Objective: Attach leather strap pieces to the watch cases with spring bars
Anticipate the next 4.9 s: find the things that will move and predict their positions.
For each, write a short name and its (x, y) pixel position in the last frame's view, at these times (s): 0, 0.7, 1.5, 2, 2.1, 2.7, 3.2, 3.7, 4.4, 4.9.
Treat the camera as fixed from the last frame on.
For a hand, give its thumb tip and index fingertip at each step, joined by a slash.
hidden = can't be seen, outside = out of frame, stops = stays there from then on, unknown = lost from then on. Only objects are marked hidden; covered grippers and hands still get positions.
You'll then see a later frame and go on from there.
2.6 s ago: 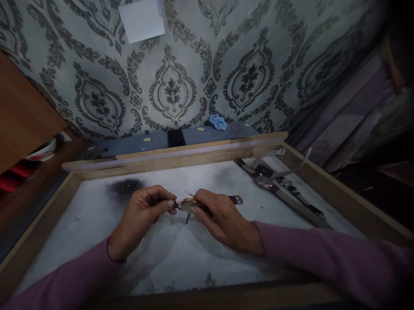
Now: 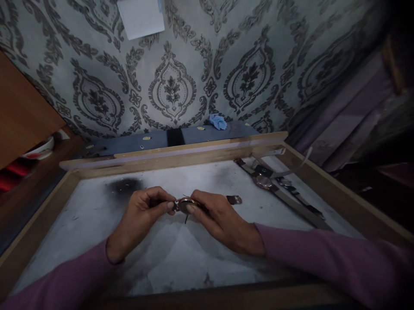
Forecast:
left hand: (177, 203)/(178, 206) (177, 204)/(177, 204) (179, 204)/(175, 206) (180, 206)/(176, 207) (180, 208)/(175, 207) (181, 209)/(176, 208) (179, 205)/(177, 208) (179, 206)/(176, 207) (181, 209)/(181, 209) (181, 209)/(181, 214)

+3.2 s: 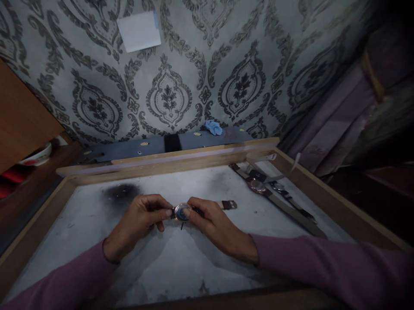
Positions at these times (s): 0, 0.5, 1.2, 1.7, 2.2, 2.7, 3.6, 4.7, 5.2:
round metal watch case: (182, 212) (183, 210) (183, 213) (183, 214) (181, 219) (180, 224) stops
left hand: (175, 211)/(173, 213) (175, 212)/(171, 212) (176, 214)/(176, 215) (177, 215)/(177, 220) (176, 218)/(173, 224) (173, 224)/(170, 227) (172, 224)/(171, 226) (176, 223)/(173, 227) (176, 224)/(172, 226)
right hand: (182, 208)/(190, 222) (183, 206)/(192, 220) (182, 208)/(191, 222) (182, 210)/(190, 224) (182, 214)/(191, 228) (190, 211)/(182, 208) (187, 224)/(182, 230) (188, 224)/(185, 233) (188, 224)/(185, 232)

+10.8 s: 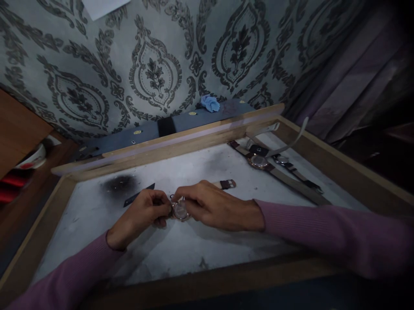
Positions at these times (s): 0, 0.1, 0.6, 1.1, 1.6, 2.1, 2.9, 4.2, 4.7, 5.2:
round metal watch case: (180, 210) (181, 210) (184, 207) (185, 208) (185, 207) (185, 207) (182, 206) stops
thin metal pin tool: hidden hidden (176, 188) (176, 189) (177, 187) (178, 187) (179, 184) (189, 189) stops
right hand: (187, 204)/(176, 211) (189, 196)/(172, 200) (179, 205)/(174, 210) (183, 205)/(176, 210) (183, 205)/(177, 209) (183, 204)/(176, 207) (182, 207)/(178, 204) (177, 200)/(182, 197) (177, 200)/(181, 199) (177, 202)/(181, 200)

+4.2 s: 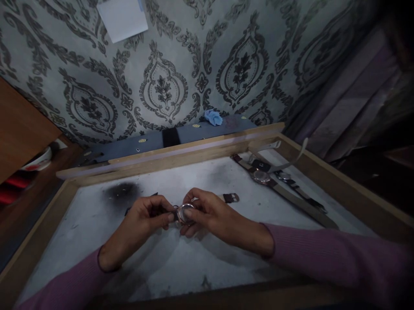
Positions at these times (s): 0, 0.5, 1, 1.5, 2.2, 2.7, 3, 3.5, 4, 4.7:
round metal watch case: (186, 214) (186, 214) (186, 216) (187, 217) (185, 223) stops
thin metal pin tool: (193, 201) (192, 201) (191, 201) (192, 204) (186, 206) (188, 217) hidden hidden hidden hidden
left hand: (178, 217)/(176, 219) (179, 217)/(175, 220) (181, 218)/(180, 220) (182, 217)/(179, 226) stops
right hand: (181, 211)/(185, 209) (181, 212)/(184, 211) (180, 213)/(185, 212) (181, 214)/(184, 214) (192, 202)/(188, 212) (191, 219)/(194, 224) (190, 221)/(192, 223) (190, 219)/(192, 225) (189, 220)/(191, 226) (190, 221)/(191, 229)

